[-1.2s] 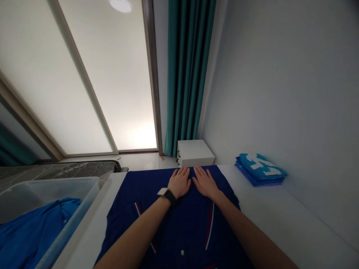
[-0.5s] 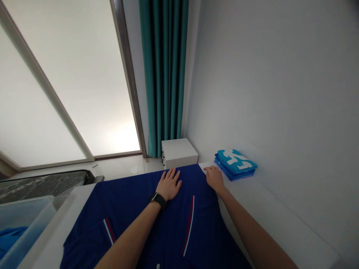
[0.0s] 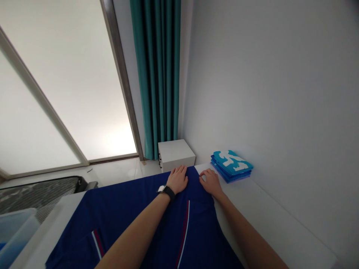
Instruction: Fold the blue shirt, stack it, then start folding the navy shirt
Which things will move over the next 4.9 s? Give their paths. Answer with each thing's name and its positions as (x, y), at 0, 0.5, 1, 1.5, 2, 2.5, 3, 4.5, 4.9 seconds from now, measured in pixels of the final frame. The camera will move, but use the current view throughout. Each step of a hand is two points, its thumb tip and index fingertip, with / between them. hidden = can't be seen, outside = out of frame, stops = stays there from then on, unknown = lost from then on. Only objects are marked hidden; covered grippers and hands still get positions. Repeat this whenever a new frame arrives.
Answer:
navy polo shirt with striped trim: (147, 235) (147, 227) (147, 223) (148, 222) (147, 224) stops
left hand: (186, 177)/(188, 168) (191, 168)/(190, 165) (192, 167)/(194, 169) unknown
right hand: (201, 177)/(201, 177) (202, 174)/(202, 177) (202, 175)/(201, 178) (202, 175)/(201, 178) (202, 175)/(201, 178) (202, 175)/(201, 178) (201, 175)/(200, 177) (190, 181)/(183, 177) (193, 178)/(187, 178)

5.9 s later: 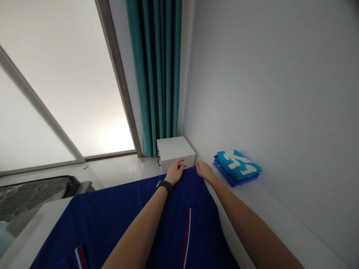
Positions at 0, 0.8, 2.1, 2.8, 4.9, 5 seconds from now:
navy polo shirt with striped trim: (142, 239) (141, 238) (147, 251) (147, 251) (156, 242) (154, 242)
left hand: (182, 165)/(185, 161) (190, 173)/(191, 169) (159, 195)/(161, 183) (97, 241)/(103, 216) (87, 190)/(87, 186) (91, 187)/(91, 184)
right hand: (197, 165)/(193, 165) (199, 169)/(197, 165) (164, 202)/(167, 186) (174, 209)/(177, 191) (148, 214)/(144, 204) (148, 214)/(143, 204)

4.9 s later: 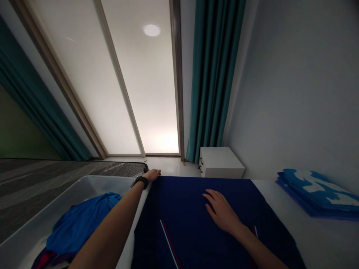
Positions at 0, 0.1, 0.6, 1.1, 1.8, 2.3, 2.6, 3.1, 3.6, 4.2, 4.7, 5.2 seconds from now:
left hand: (162, 173)/(161, 170) (164, 172)/(163, 170) (165, 171)/(165, 171) (165, 196)/(166, 197) (164, 194)/(163, 192) (160, 189)/(160, 184) (160, 188)/(161, 180) (164, 193)/(166, 190) (167, 177)/(171, 174) (170, 167)/(173, 165) (161, 153)/(164, 152) (161, 160)/(162, 158)
right hand: (208, 204)/(202, 195) (207, 204)/(202, 195) (208, 203)/(202, 196) (208, 201)/(202, 196) (161, 181)/(164, 181) (166, 180)/(166, 181) (167, 200)/(167, 201) (170, 205)/(168, 207) (186, 182)/(181, 176) (186, 172)/(183, 172) (187, 167)/(186, 166) (196, 170)/(192, 169)

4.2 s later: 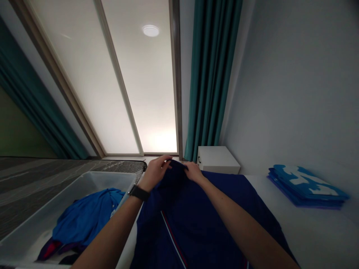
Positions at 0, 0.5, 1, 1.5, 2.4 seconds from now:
navy polo shirt with striped trim: (208, 226) (204, 221) (204, 220) (204, 220) (204, 224)
left hand: (170, 162)/(173, 160) (161, 149)/(164, 149) (161, 156)/(163, 155) (165, 173)/(168, 172) (183, 188)/(185, 191)
right hand: (185, 168)/(182, 168) (186, 164)/(184, 163) (194, 167)/(190, 166) (197, 166)/(192, 162) (196, 187)/(195, 187)

